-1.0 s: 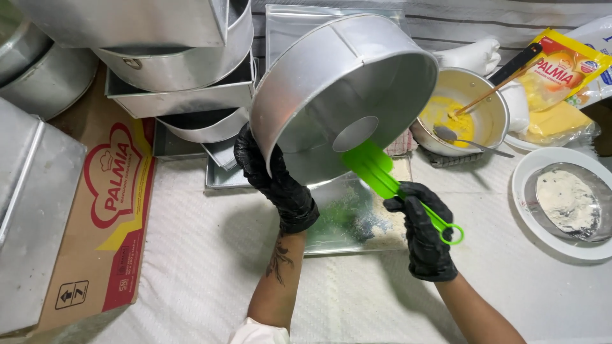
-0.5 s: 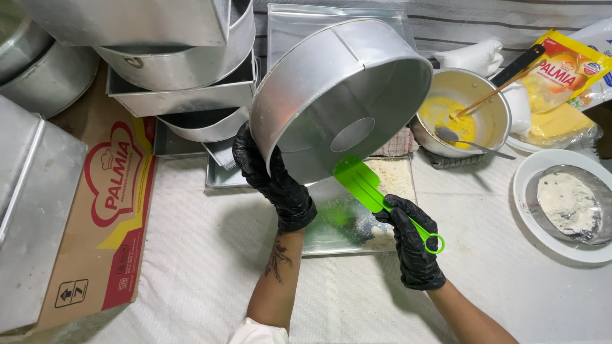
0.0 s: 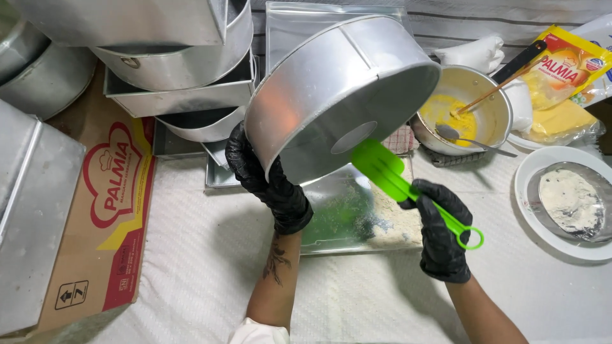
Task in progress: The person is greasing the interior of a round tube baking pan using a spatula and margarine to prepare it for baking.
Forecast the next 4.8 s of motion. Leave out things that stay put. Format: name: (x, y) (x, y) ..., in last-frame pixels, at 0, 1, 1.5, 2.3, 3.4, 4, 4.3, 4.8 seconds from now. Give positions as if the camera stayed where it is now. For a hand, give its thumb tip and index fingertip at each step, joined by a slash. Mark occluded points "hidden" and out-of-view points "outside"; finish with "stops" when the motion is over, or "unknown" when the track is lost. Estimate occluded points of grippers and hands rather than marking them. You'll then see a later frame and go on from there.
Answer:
round aluminium tube pan: (339, 99) (355, 107) (370, 109) (338, 100) (329, 107) (318, 124) (315, 125) (338, 146)
green plastic spatula: (406, 190) (390, 180) (393, 182) (403, 204) (468, 248) stops
square metal tray with flour: (360, 208) (360, 208) (360, 208) (360, 208) (386, 214) (402, 243) (438, 231) (456, 222)
left hand: (271, 153)/(243, 131) (277, 175)/(248, 140) (289, 185)/(257, 143) (260, 164)/(238, 140) (261, 141)/(246, 121) (239, 135)/(235, 114) (252, 128)/(237, 114) (269, 149)/(266, 123)
right hand: (416, 201)/(410, 192) (391, 183)/(397, 175) (373, 191)/(380, 179) (401, 227)/(398, 205) (357, 258)/(356, 258) (371, 284)/(358, 274) (395, 266)/(383, 253) (394, 174)/(393, 159)

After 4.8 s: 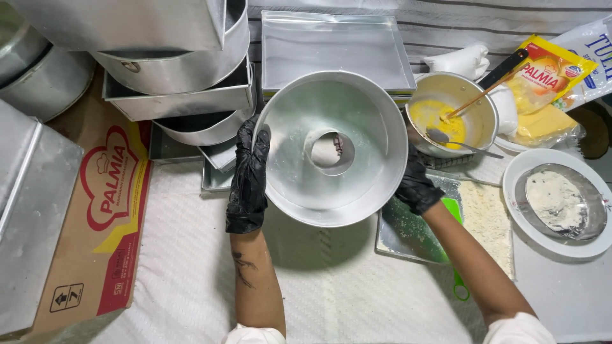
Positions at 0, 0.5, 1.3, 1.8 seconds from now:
round aluminium tube pan: (331, 148) (317, 162) (334, 164) (329, 161)
checkered cloth: (395, 139) (396, 135) (348, 159) (350, 144)
left hand: (264, 151)/(261, 125) (267, 134)/(256, 117) (319, 147)/(301, 119) (325, 152)/(310, 114)
right hand: (386, 175)/(385, 161) (370, 148)/(369, 132) (330, 199)/(320, 172) (346, 147)/(347, 140)

